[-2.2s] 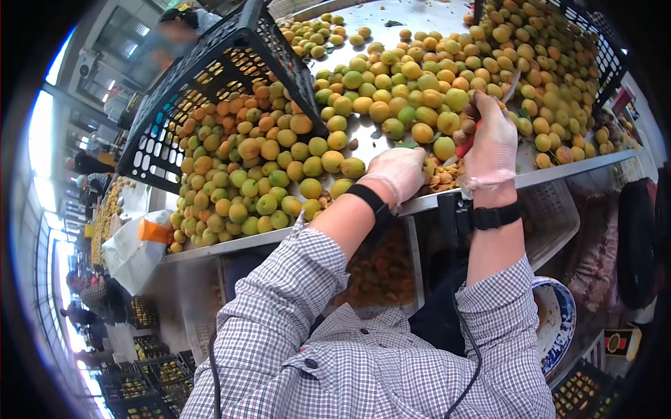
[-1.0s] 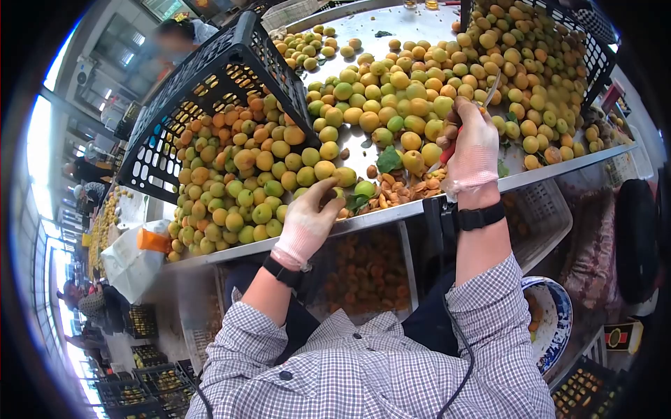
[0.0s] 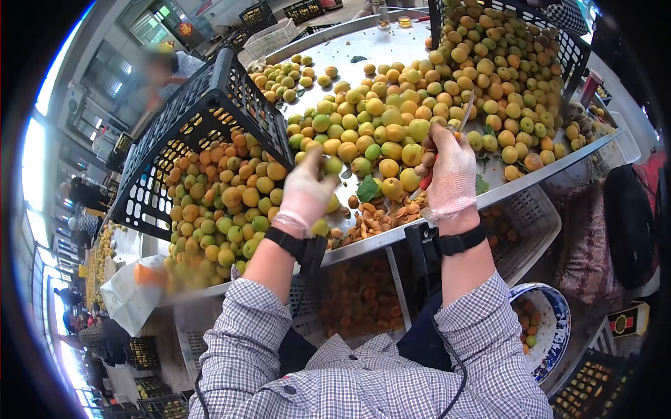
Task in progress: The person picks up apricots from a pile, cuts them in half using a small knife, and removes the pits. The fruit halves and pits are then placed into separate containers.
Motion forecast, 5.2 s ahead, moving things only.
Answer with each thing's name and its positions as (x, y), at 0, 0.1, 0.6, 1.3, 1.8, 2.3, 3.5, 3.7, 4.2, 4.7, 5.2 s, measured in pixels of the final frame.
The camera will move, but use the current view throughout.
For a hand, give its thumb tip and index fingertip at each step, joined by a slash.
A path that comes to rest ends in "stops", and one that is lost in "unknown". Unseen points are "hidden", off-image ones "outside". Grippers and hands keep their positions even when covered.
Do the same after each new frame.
small red-handled knife: (452, 141) (454, 141) (420, 153) (352, 195) (331, 215) (329, 217) (335, 221) (334, 223) hidden hidden hidden
green apricot: (331, 166) (323, 125) hidden hidden hidden hidden hidden hidden hidden hidden hidden
yellow apricot: hidden hidden hidden hidden hidden hidden (227, 199) (233, 222) hidden hidden hidden
yellow apricot: hidden hidden hidden hidden hidden hidden hidden hidden (213, 208) (235, 200) (244, 208)
left hand: (338, 174)/(328, 148) (329, 156)/(312, 136) (301, 241)/(283, 226) (300, 236)/(287, 226) (298, 237)/(286, 227) (300, 238)/(288, 227) (230, 202)/(224, 197) (225, 210)/(230, 216) (172, 212)/(177, 210) (163, 212)/(169, 210) (163, 213)/(169, 209)
right hand: (438, 125)/(432, 133) (437, 127)/(431, 136) (399, 142)/(396, 149) (336, 200)/(344, 203) (327, 225)/(340, 221) (326, 227)/(334, 223) (328, 228)/(333, 222) (330, 230)/(334, 221) (282, 222)/(288, 202) (243, 204)/(243, 190) (247, 211)/(247, 194)

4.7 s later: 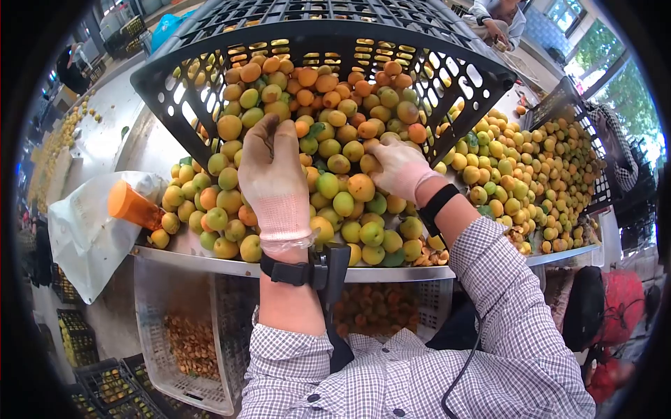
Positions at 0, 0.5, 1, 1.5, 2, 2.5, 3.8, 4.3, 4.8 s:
yellow apricot: (371, 163) (389, 182) (392, 191) (392, 191) hidden hidden hidden hidden hidden
orange apricot: (368, 130) (368, 130) (367, 129) (377, 134) (388, 145) (419, 155) hidden hidden hidden
left hand: (285, 123)/(279, 123) (291, 126)/(287, 123) (293, 123)/(289, 122) (303, 125)/(299, 122) (397, 168)/(376, 133) (384, 167)/(368, 136) (275, 127)/(263, 120) (264, 133)/(260, 129) (261, 132)/(260, 127)
right hand: (373, 171)/(373, 153) (392, 188)/(394, 167) (374, 158)/(379, 144) (389, 137)/(379, 141) (396, 158)/(379, 152) (427, 170)/(415, 163) (375, 140)/(377, 127) (316, 85)/(326, 63) (303, 90)/(305, 72)

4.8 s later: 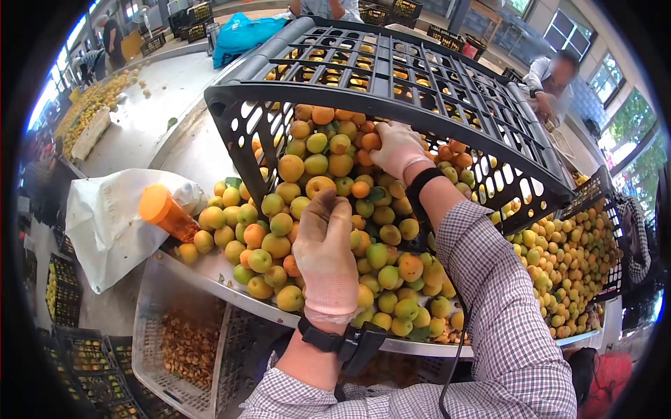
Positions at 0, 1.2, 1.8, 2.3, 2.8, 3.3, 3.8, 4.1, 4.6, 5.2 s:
ripe orange apricot: hidden (315, 200) (289, 215) (295, 215) (349, 216) (460, 254) (467, 265) (475, 280) (469, 289) (471, 281)
split orange apricot: (343, 113) (343, 113) (321, 112) (360, 148) (452, 232) (505, 267) (563, 316) (571, 349) (571, 365) (576, 355)
left hand: (341, 204)/(336, 192) (329, 211)/(321, 187) (276, 218)/(300, 210) (280, 218)/(307, 210) (340, 217)/(357, 215) (466, 270)/(463, 244) (473, 278)/(466, 258) (481, 290)/(473, 274) (475, 304)/(467, 285) (478, 290)/(471, 276)
right hand: (374, 151)/(378, 130) (363, 188)/(336, 187) (318, 122)/(325, 103) (387, 143)/(361, 138) (483, 229)/(457, 225) (525, 268)/(511, 257) (570, 325)/(566, 312) (578, 356)/(573, 344) (577, 371)/(574, 360) (584, 362)/(580, 351)

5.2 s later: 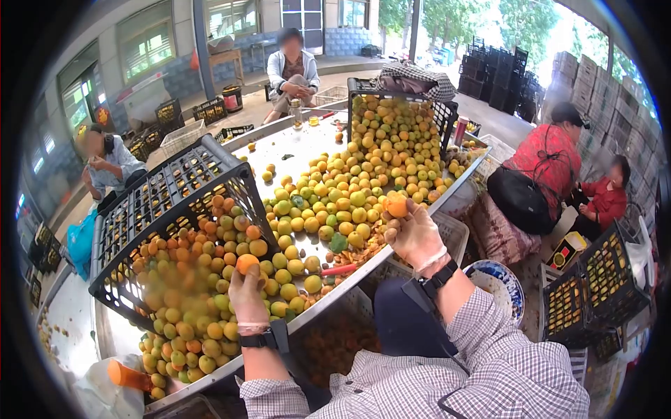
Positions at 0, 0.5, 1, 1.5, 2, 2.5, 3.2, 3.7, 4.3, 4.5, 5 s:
ripe orange apricot: (247, 265) (249, 267) (249, 267) (248, 267) (246, 269) (247, 270) (258, 270) (277, 271) (284, 271) (260, 267) (242, 263)
split orange apricot: (395, 205) (407, 205) (396, 201) (412, 201) (479, 238) hidden hidden hidden hidden hidden hidden
left hand: (251, 265)/(251, 262) (252, 268)/(253, 265) (251, 267)/(251, 265) (252, 268)/(251, 264) (250, 270)/(249, 266) (253, 272)/(250, 267) (269, 277)/(254, 261) (288, 280)/(272, 258) (292, 286)/(277, 259) (265, 280)/(267, 264) (233, 274)/(247, 261)
right hand: (412, 198)/(395, 200) (418, 201)/(402, 199) (387, 212)/(404, 190) (411, 204)/(410, 199) (485, 232)/(477, 234) (510, 282)/(501, 292) (466, 240)/(468, 238) (298, 272)/(294, 252) (297, 264)/(292, 262) (311, 271)/(306, 258) (322, 273)/(322, 263)

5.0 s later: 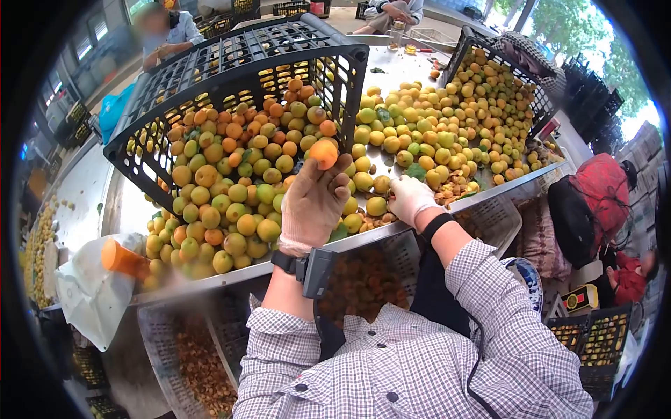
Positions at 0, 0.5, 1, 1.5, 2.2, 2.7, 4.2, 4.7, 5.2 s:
small red-handled knife: (392, 198) (387, 200) (391, 168) (371, 161) (380, 158) (385, 174) (372, 181) (401, 158) (374, 177)
ripe orange apricot: (323, 154) (337, 157) (343, 157) (338, 161) (348, 159) (361, 166) (363, 168) (356, 168) (353, 166)
left hand: (307, 163)/(329, 153) (328, 165)/(342, 154) (352, 166)/(341, 147) (346, 169)/(335, 147) (356, 168)/(346, 148) (369, 174)/(359, 155) (368, 175)/(360, 161) (361, 175)/(350, 156) (359, 175)/(342, 152)
right hand: (392, 199)/(395, 189) (395, 204)/(401, 199) (400, 178)/(398, 177) (372, 173)/(366, 160) (377, 166)/(374, 157) (381, 182)/(375, 172) (381, 188)/(375, 172) (394, 160)/(388, 158) (373, 189)/(365, 186)

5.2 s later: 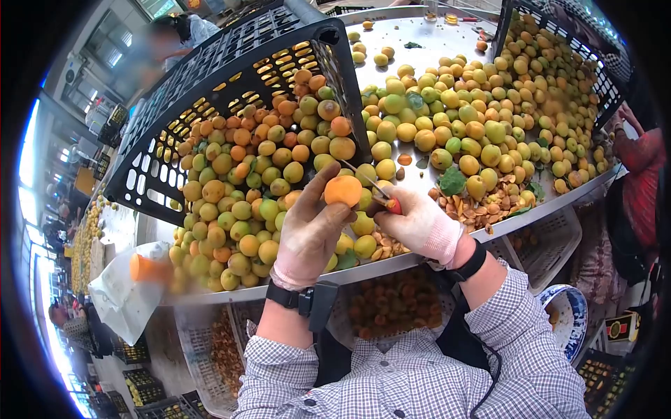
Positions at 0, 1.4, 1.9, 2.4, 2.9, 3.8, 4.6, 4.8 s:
small red-handled knife: (384, 198) (448, 104) (411, 152) (399, 161) (391, 172) (365, 201) (391, 189) (389, 191)
large yellow-orange apricot: (213, 192) (213, 192) (213, 192) (213, 192) (192, 190) (338, 187) (355, 191) (354, 196)
left hand: (343, 209)/(336, 170) (343, 193)/(326, 160) (294, 177)/(283, 161) (242, 186)/(238, 179) (222, 194)/(207, 180) (341, 206)/(337, 181) (348, 183)/(353, 171) (342, 182)/(349, 174)
right hand: (377, 217)/(370, 210) (439, 102)/(421, 96) (405, 168)/(392, 163) (391, 177)/(379, 177) (385, 185)/(375, 185) (360, 217)/(360, 207) (381, 205)/(375, 196) (378, 209)/(372, 200)

